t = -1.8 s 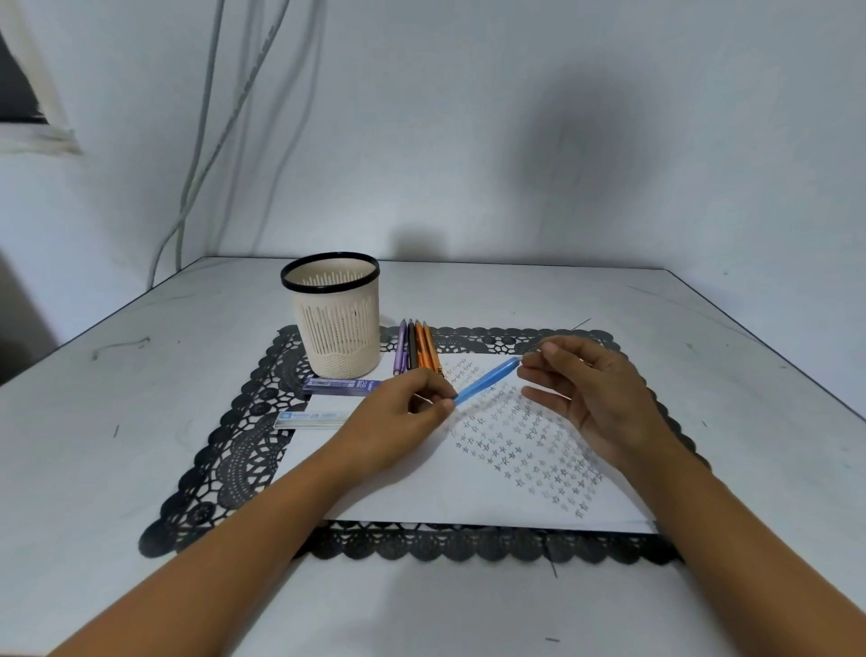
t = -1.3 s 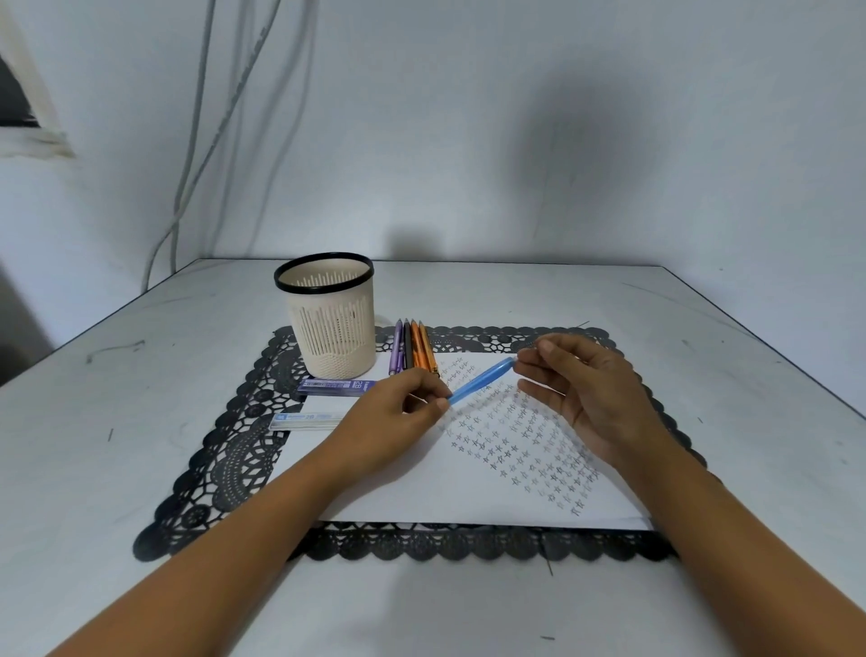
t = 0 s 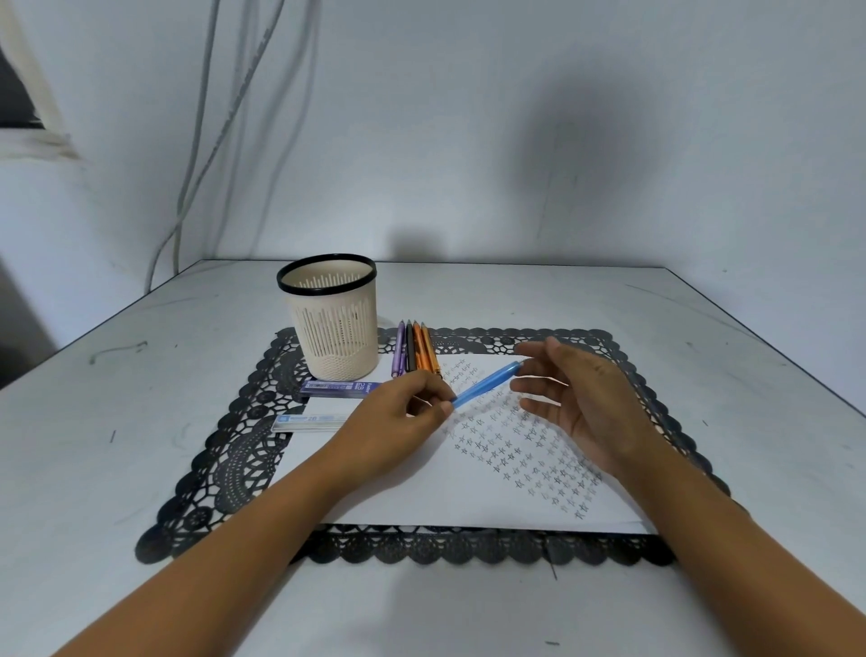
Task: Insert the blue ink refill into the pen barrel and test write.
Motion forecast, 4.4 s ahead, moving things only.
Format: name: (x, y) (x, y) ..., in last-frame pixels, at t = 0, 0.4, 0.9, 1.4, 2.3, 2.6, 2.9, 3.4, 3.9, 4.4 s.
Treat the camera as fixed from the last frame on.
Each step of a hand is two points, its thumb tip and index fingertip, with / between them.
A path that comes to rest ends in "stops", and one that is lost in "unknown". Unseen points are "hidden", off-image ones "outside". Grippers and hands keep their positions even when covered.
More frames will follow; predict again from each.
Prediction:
blue pen: (480, 387) (485, 390) (482, 390) (489, 384) (595, 386) (597, 389) (598, 389) (574, 335) (527, 298) (513, 312)
left hand: (453, 397)/(461, 397) (455, 401)/(464, 401) (453, 399)/(462, 398) (459, 404)/(467, 402) (486, 451)/(495, 426) (486, 452)/(496, 428) (486, 454)/(496, 430) (486, 455)/(497, 426) (485, 452)/(498, 423) (482, 453)/(490, 426)
right hand: (546, 340)/(514, 349) (539, 349)/(503, 359) (539, 344)/(495, 361) (523, 354)/(483, 366) (641, 312)/(620, 368) (642, 325)/(627, 370) (647, 320)/(627, 369) (579, 295)/(541, 308) (502, 300)/(493, 309) (479, 341)/(479, 339)

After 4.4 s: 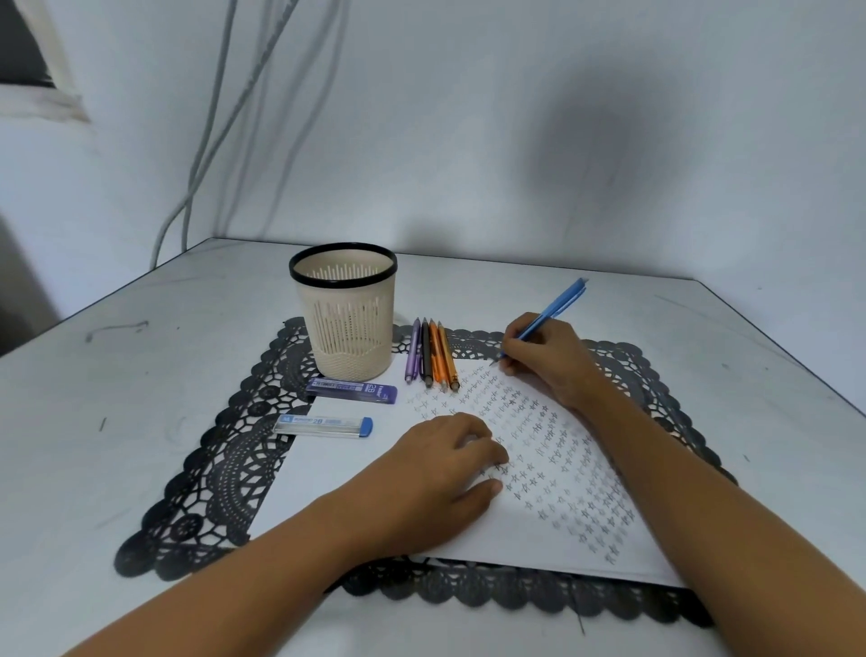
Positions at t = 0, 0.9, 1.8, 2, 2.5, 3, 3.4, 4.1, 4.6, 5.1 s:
blue pen: (541, 320) (538, 320) (541, 320) (540, 319) (539, 320) (540, 317) (564, 312) (597, 307) (585, 372) (573, 385)
left hand: (504, 478)/(512, 445) (506, 481)/(511, 449) (504, 479)/(515, 446) (504, 479)/(515, 445) (504, 479)/(515, 445) (505, 477)/(515, 444) (503, 478)/(512, 444) (508, 471)/(518, 442) (505, 434)/(513, 402) (498, 442)/(512, 419)
right hand: (501, 348)/(502, 346) (499, 350)/(499, 349) (505, 346)/(505, 348) (506, 347)/(505, 349) (502, 347)/(503, 351) (506, 346)/(506, 350) (533, 315)/(526, 323) (556, 315)/(566, 301) (649, 298)/(595, 365) (626, 311)/(587, 377)

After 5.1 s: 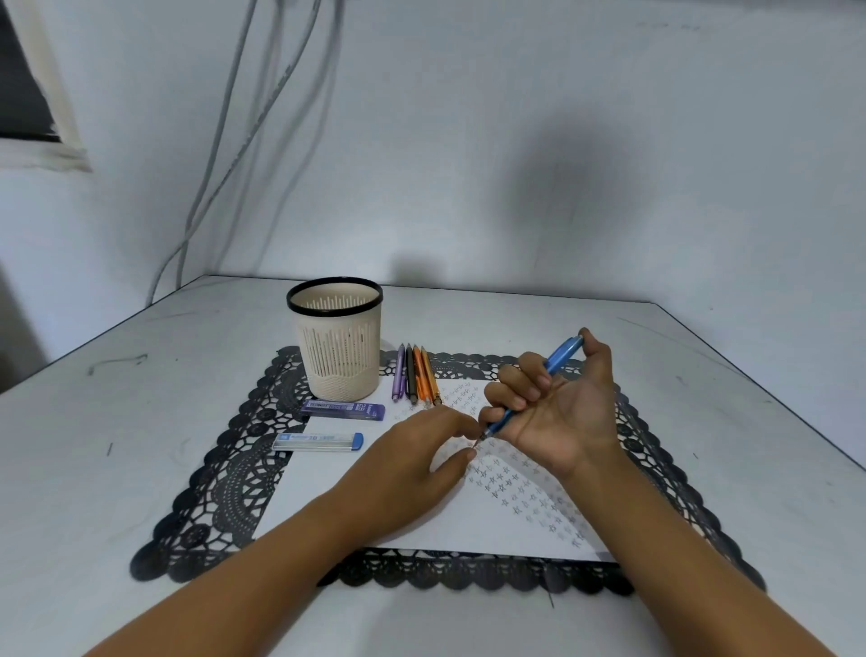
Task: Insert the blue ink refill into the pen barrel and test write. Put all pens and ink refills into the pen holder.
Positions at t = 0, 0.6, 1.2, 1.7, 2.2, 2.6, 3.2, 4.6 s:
blue pen: (532, 389) (531, 392) (504, 374) (502, 338) (446, 373) stops
beige pen holder with black rim: (338, 340) (338, 340) (338, 340) (338, 340) (338, 340) (338, 340) (367, 300) (528, 382)
left hand: (475, 446)/(487, 426) (476, 448)/(483, 430) (453, 426)/(463, 414) (478, 477)/(474, 425) (480, 488)/(476, 430) (478, 487)/(475, 431) (474, 485)/(473, 430) (401, 377)/(387, 389)
right hand: (577, 328)/(547, 385) (573, 332)/(547, 387) (550, 312)/(518, 331) (504, 334)/(496, 319) (441, 400)/(434, 377) (361, 333)/(391, 293) (351, 303)/(372, 254) (516, 414)/(546, 344)

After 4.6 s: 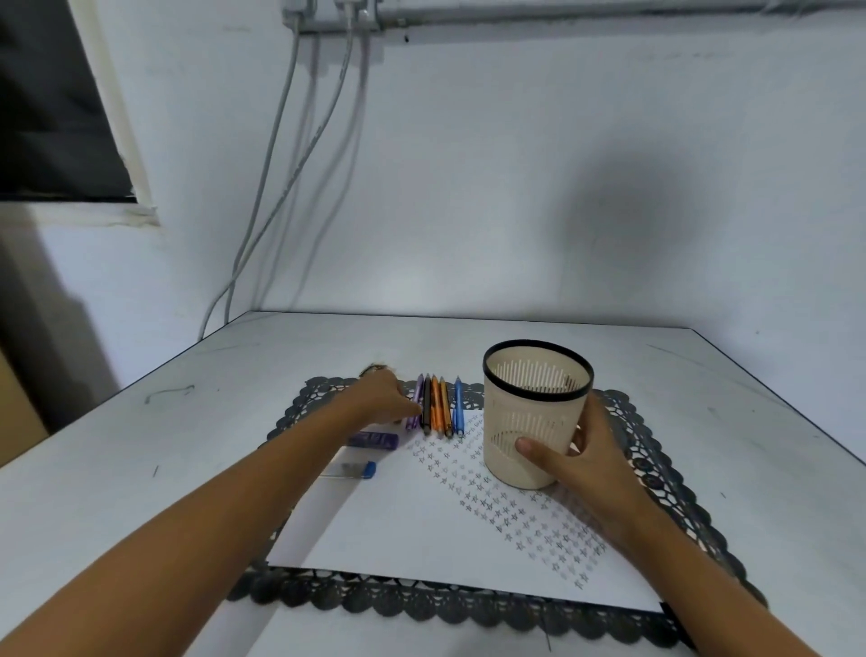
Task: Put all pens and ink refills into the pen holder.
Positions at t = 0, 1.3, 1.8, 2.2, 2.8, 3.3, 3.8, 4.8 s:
purple pen: (415, 402) (518, 325) (513, 356) (508, 379) stops
black pen: (426, 405) (426, 405) (426, 405) (426, 405) (426, 405) (426, 404) (427, 401) (498, 368)
left hand: (417, 407)/(403, 419) (480, 283)/(493, 295) (522, 378)/(525, 385) (529, 340)/(538, 339) (425, 405)/(416, 414) (432, 405)/(419, 406) (432, 400)/(417, 403) (493, 351)/(501, 354)

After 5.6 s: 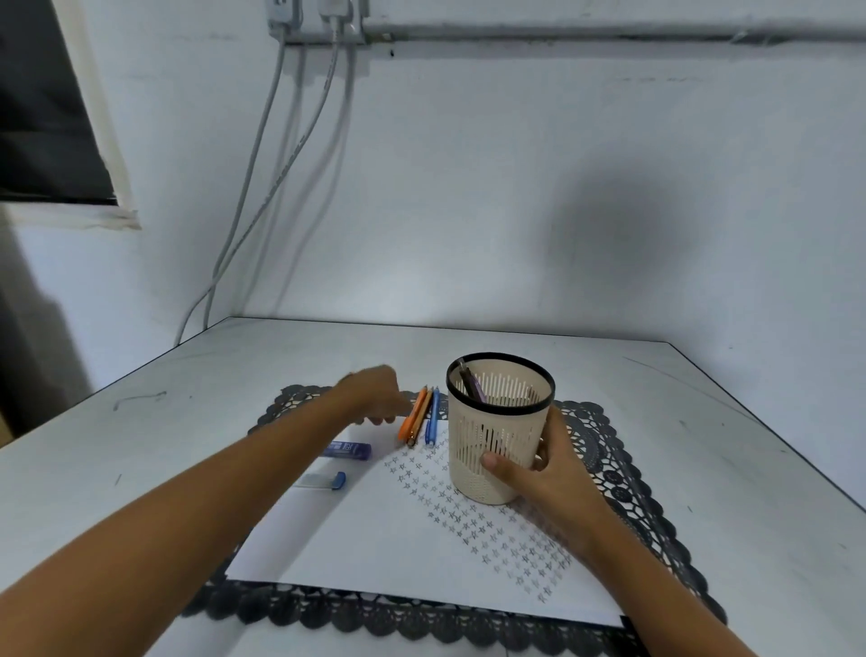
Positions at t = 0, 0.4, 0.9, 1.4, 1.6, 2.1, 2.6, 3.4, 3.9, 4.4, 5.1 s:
bright orange pen: (413, 415) (416, 414) (417, 415) (417, 415) (403, 384) (465, 350) (467, 386) stops
amber yellow pen: (421, 417) (421, 417) (421, 417) (421, 417) (421, 417) (421, 417) (421, 417) (427, 412) (405, 357) (463, 351) (466, 383)
left hand: (409, 407)/(394, 415) (416, 417)/(404, 416) (409, 419)/(404, 421) (411, 412)/(409, 412) (398, 392)/(396, 397) (437, 312)/(454, 318) (479, 361)/(494, 371) (432, 416)/(430, 421) (394, 359)/(393, 348) (417, 299)/(446, 310) (476, 354)/(491, 357)

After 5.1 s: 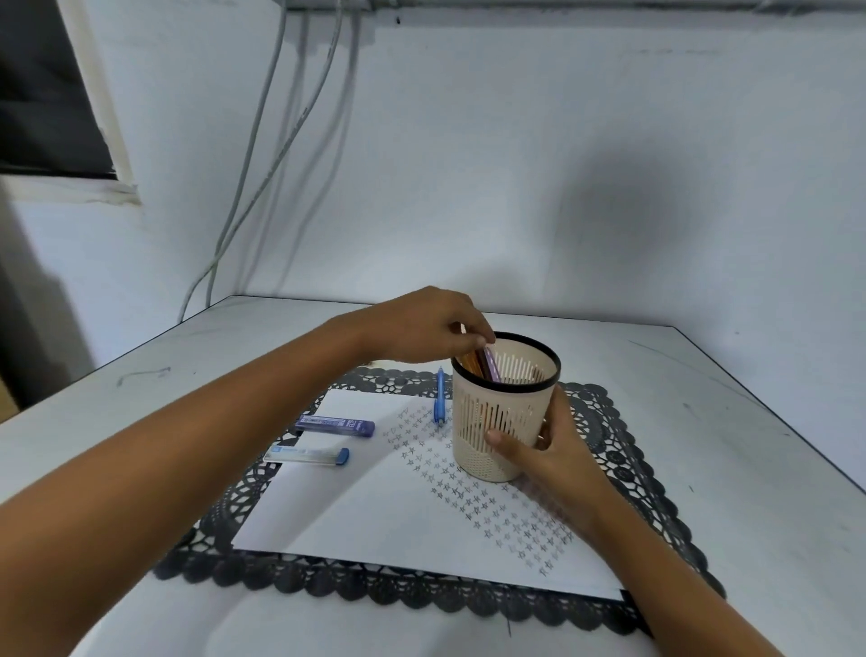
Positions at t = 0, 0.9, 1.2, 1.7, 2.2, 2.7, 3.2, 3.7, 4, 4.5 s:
blue pen: (440, 397) (443, 398) (432, 378) (408, 279) (474, 351) (483, 363) (483, 363) (483, 363) hidden hidden
purple refill case: (336, 425) (336, 425) (336, 425) (336, 425) (336, 425) (336, 425) (339, 427) (397, 316) (466, 333) hidden
left hand: (482, 333)/(496, 336) (445, 416)/(453, 404) (412, 359)/(415, 358) (359, 226)/(374, 235) (465, 297)/(470, 301) (464, 314)/(467, 314) (344, 421)/(356, 428) (411, 309)/(402, 303) (505, 318)/(515, 266) (507, 358)/(511, 359)

